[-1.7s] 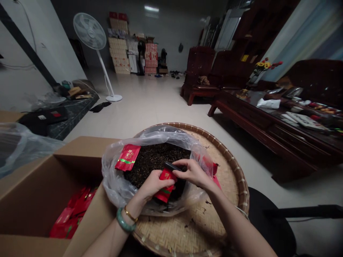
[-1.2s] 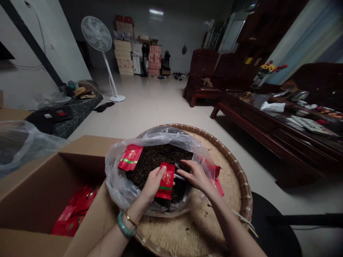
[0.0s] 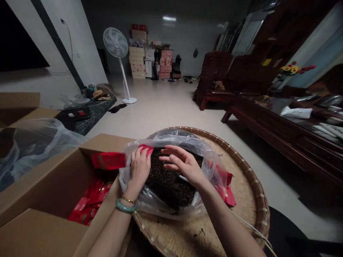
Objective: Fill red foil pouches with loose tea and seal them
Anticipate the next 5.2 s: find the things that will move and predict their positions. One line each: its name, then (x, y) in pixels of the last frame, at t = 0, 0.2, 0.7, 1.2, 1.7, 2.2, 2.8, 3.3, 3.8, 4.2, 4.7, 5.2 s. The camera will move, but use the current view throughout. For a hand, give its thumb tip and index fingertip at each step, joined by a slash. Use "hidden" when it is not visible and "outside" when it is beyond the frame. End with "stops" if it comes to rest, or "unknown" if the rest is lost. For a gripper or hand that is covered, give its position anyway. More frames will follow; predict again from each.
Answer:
red foil pouch: (109, 161) (89, 193) hidden hidden hidden hidden hidden hidden hidden hidden hidden hidden
red foil pouch: (145, 151) (144, 154) (152, 158) (180, 178) (177, 176) (176, 174) (177, 174) (175, 174) (179, 174) (180, 176) (183, 175) (178, 169)
left hand: (149, 155)/(149, 150) (147, 156)/(145, 155) (146, 158)/(150, 156) (172, 173)/(174, 163) (172, 177)/(173, 165) (171, 175)/(169, 171) (172, 175)/(171, 171) (166, 171)/(172, 169) (169, 170)/(175, 170) (167, 170)/(170, 170) (172, 183)/(174, 168) (172, 174)/(172, 163)
right hand: (170, 157)/(166, 149) (181, 159)/(179, 160) (188, 162)/(183, 163) (180, 168)/(176, 161) (182, 177)/(173, 177) (185, 170)/(182, 160) (183, 167)/(184, 168) (182, 174)/(181, 175) (181, 177)/(175, 173) (183, 173)/(174, 178) (178, 174)/(172, 184) (200, 167)/(188, 160)

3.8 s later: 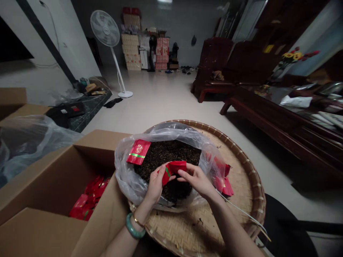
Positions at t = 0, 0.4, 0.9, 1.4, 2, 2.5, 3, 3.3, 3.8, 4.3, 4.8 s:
red foil pouch: (173, 171) (170, 173) (171, 172) (166, 166) stops
handful of loose tea leaves: hidden hidden hidden hidden hidden (190, 151) (188, 152) (186, 150) (179, 156) (177, 157) (173, 158)
left hand: (166, 165)/(172, 164) (163, 165)/(167, 164) (170, 177)/(171, 162) (169, 168)/(168, 157) (169, 169)/(168, 158) (167, 169)/(166, 158) (167, 169)/(166, 159) (167, 169)/(166, 158) (168, 169)/(167, 155) stops
right hand: (178, 171)/(172, 167) (179, 167)/(171, 172) (175, 169)/(168, 178) (197, 160)/(186, 153) (194, 162)/(187, 158) (189, 149)/(187, 145) (185, 148)/(187, 144) (189, 144)/(184, 144) (179, 166)/(172, 155) (179, 164)/(169, 157) (176, 161)/(169, 157)

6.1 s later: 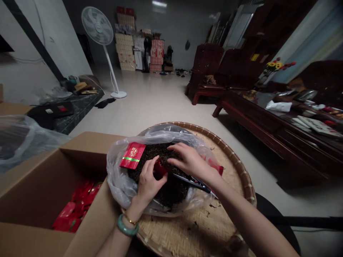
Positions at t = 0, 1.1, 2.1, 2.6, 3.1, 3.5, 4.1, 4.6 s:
red foil pouch: (159, 168) (161, 171) (161, 171) (159, 170) (161, 173) stops
left hand: (164, 172)/(159, 156) (161, 170)/(162, 163) (161, 170)/(162, 164) (162, 168)/(161, 158) (160, 172)/(161, 170) (158, 173)/(163, 170) (158, 173)/(164, 170) (157, 174)/(157, 175)
right hand: (169, 161)/(165, 150) (168, 169)/(163, 168) (167, 165)/(162, 164) (165, 172)/(158, 167) (164, 173)/(163, 174) (163, 176)/(163, 175) (163, 175)/(164, 177) (167, 175)/(165, 171)

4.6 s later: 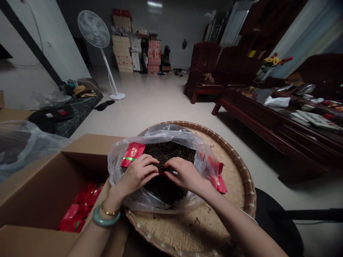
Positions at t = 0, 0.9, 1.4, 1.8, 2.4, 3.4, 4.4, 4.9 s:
red foil pouch: (162, 172) (160, 172) (163, 172) (161, 172) (160, 171) (164, 173) (173, 184) (164, 175)
left hand: (157, 172)/(157, 173) (157, 171)/(160, 172) (157, 170)/(158, 171) (158, 170)/(159, 171) (157, 168)/(159, 170) (160, 170)/(160, 170) (177, 178)/(176, 176) (170, 181)/(169, 175)
right hand: (166, 172)/(164, 169) (162, 170)/(160, 171) (165, 170)/(161, 165) (161, 170)/(156, 169) (163, 169)/(157, 166) (163, 176)/(162, 170) (175, 172)/(177, 175) (176, 173)/(173, 169)

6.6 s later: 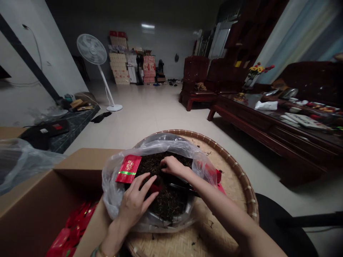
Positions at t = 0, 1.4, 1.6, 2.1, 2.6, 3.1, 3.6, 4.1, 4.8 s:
red foil pouch: (153, 188) (157, 188) (156, 188) (156, 186) (157, 186) (154, 188) (155, 187) (160, 195) (161, 200)
left hand: (153, 191)/(156, 176) (153, 182)/(154, 183) (154, 182)/(155, 183) (155, 181)/(155, 181) (153, 184)/(153, 183) (152, 186)/(152, 185) (156, 179)/(154, 169) (163, 182)/(161, 183) (168, 192)/(167, 184)
right hand: (163, 171)/(160, 169) (162, 179)/(160, 178) (161, 179)/(159, 178) (161, 180)/(154, 177) (161, 177)/(154, 173) (163, 165)/(158, 164) (157, 180)/(158, 183) (162, 183)/(163, 182) (164, 186)/(165, 187)

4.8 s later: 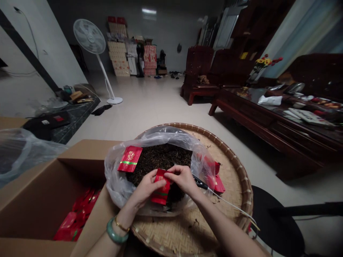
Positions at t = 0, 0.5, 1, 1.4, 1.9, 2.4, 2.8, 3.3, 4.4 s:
red foil pouch: (161, 187) (160, 180) (163, 181) (164, 186) (164, 182) (164, 183) (162, 179) (166, 184) (103, 161)
black handheld heat sealer: (196, 181) (186, 176) (190, 170) (177, 170) (182, 166) (179, 168) (187, 166) (183, 172) (183, 172)
left hand: (167, 180)/(167, 173) (168, 178)/(167, 174) (171, 179)/(170, 177) (174, 184)/(170, 183) (173, 181)/(169, 180) (174, 182)/(170, 180) (171, 178)/(169, 177) (172, 170)/(173, 171) (83, 169)/(83, 165)
right hand: (164, 174)/(165, 175) (182, 182)/(180, 167) (185, 177)/(180, 162) (171, 173)/(166, 168) (175, 169)/(173, 159) (173, 172)/(170, 163) (181, 167)/(180, 159) (170, 169)/(172, 175) (180, 174)/(179, 174)

